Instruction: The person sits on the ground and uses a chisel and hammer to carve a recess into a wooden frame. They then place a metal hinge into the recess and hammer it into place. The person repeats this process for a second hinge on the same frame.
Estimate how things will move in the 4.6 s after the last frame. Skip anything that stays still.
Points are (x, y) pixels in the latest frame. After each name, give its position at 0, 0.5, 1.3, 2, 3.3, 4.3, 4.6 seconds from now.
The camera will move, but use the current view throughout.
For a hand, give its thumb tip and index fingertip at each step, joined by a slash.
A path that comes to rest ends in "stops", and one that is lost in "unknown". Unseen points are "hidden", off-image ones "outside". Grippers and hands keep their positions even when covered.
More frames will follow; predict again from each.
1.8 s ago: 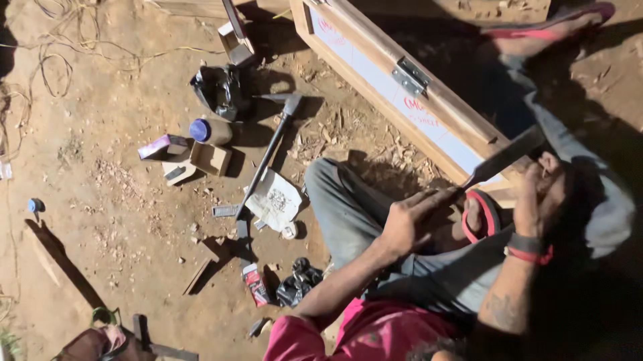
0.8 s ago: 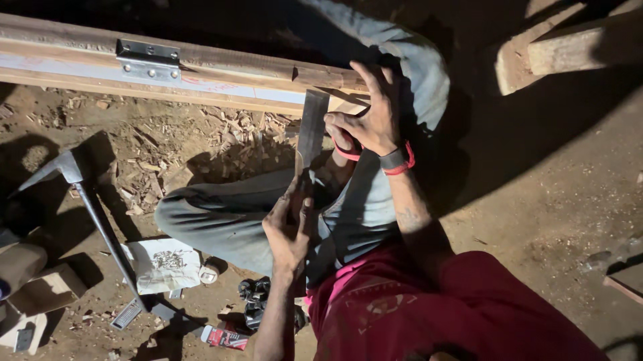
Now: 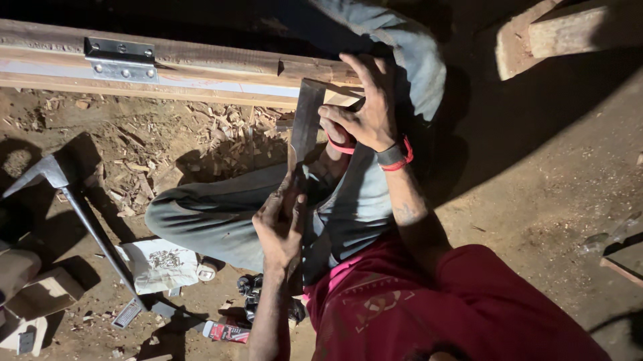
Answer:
wide chisel with orange handle: (300, 158) (304, 156) (313, 159) (302, 139) (311, 157) (316, 118) (311, 119)
wooden frame with pale panel: (121, 70) (119, 70) (120, 68) (118, 65) (118, 70) (147, 52) (127, 51)
left hand: (301, 197)/(291, 178) (303, 203)/(300, 185) (310, 213)/(298, 181) (304, 181)/(294, 164) (316, 197)/(306, 171) (202, 141)/(159, 95) outside
right hand: (322, 112)/(345, 56) (322, 106)/(343, 58) (323, 103)/(341, 62) (321, 98)/(340, 59) (320, 108)/(345, 64) (327, 63)/(343, 35) (322, 67)/(339, 39)

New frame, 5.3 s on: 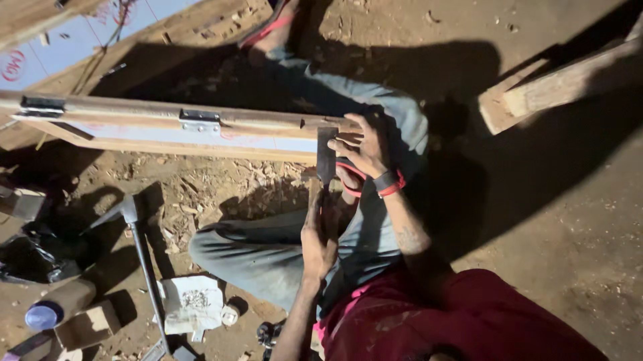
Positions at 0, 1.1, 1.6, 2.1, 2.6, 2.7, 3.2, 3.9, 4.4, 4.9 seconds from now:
wide chisel with orange handle: (325, 185) (320, 196) (320, 191) (313, 196) (313, 197) (315, 193) (306, 195) (327, 203) stops
left hand: (330, 221)/(318, 189) (322, 232)/(318, 213) (322, 222)/(314, 204) (315, 229)/(306, 207) (315, 222)/(307, 204) (317, 220)/(309, 203) (309, 223)/(303, 204) (328, 242)/(326, 224) (337, 233)/(327, 213) (336, 226)/(332, 211)
right hand: (333, 146)/(346, 118) (326, 155)/(346, 126) (329, 151)/(349, 127) (321, 162)/(339, 122) (320, 157)/(339, 129) (321, 154)/(340, 131) (335, 158)/(360, 116) (335, 165)/(357, 130) (336, 156)/(354, 130) (368, 134)/(357, 128)

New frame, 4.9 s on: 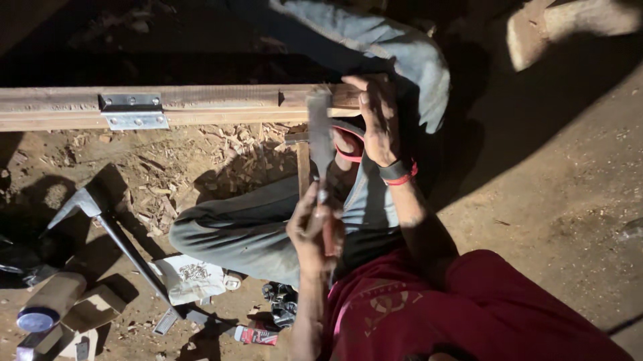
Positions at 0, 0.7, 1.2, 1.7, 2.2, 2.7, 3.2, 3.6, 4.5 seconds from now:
wide chisel with orange handle: (323, 174) (242, 194) (224, 144) (222, 162) stops
wooden frame with pale panel: (133, 109) (136, 117) (178, 112) (178, 96) (155, 113) (139, 135) (137, 144) stops
small metal hinge: (205, 301) hidden hidden hidden (205, 327) (273, 221) (295, 139) stops
left hand: (332, 210)/(325, 185) (250, 199)/(250, 200) (241, 136)/(220, 138) (199, 289)/(183, 289) (212, 290)/(207, 291) (298, 188)/(292, 183) (310, 114)/(309, 119) (310, 112)/(310, 125) (297, 120)/(303, 129)
right hand: (366, 94)/(349, 81) (322, 81)/(345, 65) (337, 59)/(341, 51) (340, 38)/(347, 26) (325, 65)/(328, 51) (332, 81)/(314, 73) (320, 92)/(307, 84) (304, 104)/(316, 92) (300, 115)/(293, 94)

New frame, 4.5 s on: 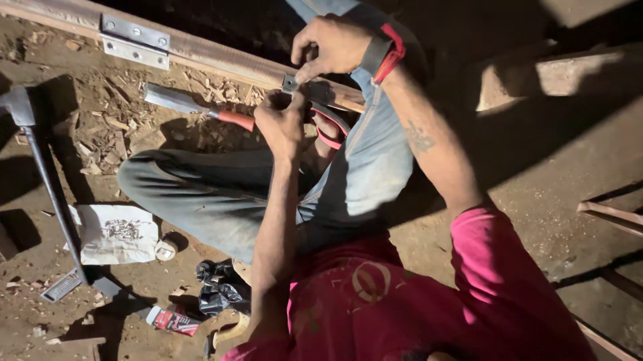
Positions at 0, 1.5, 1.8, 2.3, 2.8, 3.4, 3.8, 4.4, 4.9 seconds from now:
wooden frame with pale panel: (136, 42) (136, 42) (136, 42) (136, 42) (136, 42) (136, 42) (136, 42) (133, 41) (135, 25)
small metal hinge: (304, 88) (304, 88) (304, 87) (303, 89) (302, 86) (303, 86) (299, 86) (184, 123) (180, 114)
left hand: (297, 88)/(298, 100) (297, 82)/(295, 98) (296, 82)/(294, 96) (292, 83)/(289, 98) (291, 74)/(288, 88) (294, 77)/(289, 86) (295, 81)/(290, 81) (205, 101)/(203, 105) (248, 103)/(217, 109)
right hand: (301, 83)/(300, 63) (313, 81)/(308, 69) (310, 82)/(301, 71) (315, 81)/(299, 69) (285, 69)/(291, 59) (308, 75)/(298, 62) (324, 81)/(303, 65) (328, 97)/(316, 63) (331, 86)/(343, 58)

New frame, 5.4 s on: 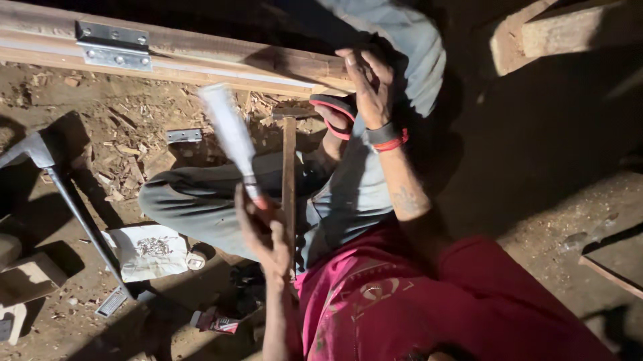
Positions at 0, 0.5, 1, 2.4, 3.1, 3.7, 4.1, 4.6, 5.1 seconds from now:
wide chisel with orange handle: (248, 178) (308, 157) (311, 152) (309, 149) (297, 149) (292, 148) (292, 145) (284, 135) (285, 147)
wooden frame with pale panel: (114, 51) (115, 50) (115, 43) (118, 34) (114, 39) stops
left hand: (275, 217)/(240, 186) (314, 207)/(300, 171) (315, 194)/(305, 169) (311, 191)/(302, 169) (297, 186)/(290, 168) (299, 197)/(288, 172) (295, 188)/(286, 170) (293, 175)/(286, 157) (292, 192)/(277, 169)
right hand: (346, 59)/(340, 55) (349, 60)/(343, 59) (340, 52)/(348, 68) (338, 53)/(350, 72) (338, 51)/(346, 67) stops

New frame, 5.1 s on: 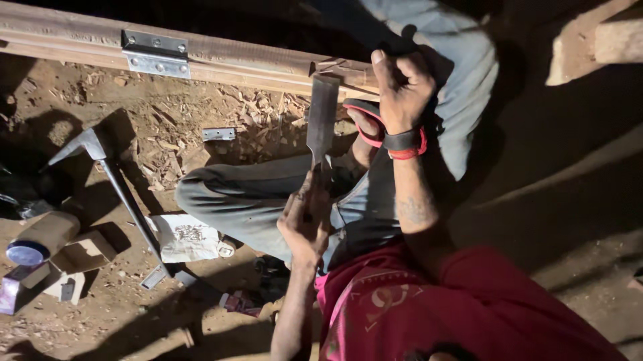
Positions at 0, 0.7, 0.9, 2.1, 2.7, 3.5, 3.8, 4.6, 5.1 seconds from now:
wide chisel with orange handle: (316, 159) (312, 150) (317, 148) (334, 153) (333, 159) (333, 163) (334, 150) (334, 150) (291, 179)
left hand: (321, 200)/(308, 176) (315, 185)/(304, 164) (318, 184)/(307, 160) (335, 190)/(330, 168) (335, 193)/(324, 168) (335, 197)/(327, 173) (337, 186)/(333, 167) (336, 185)/(332, 170) (306, 210)/(286, 188)

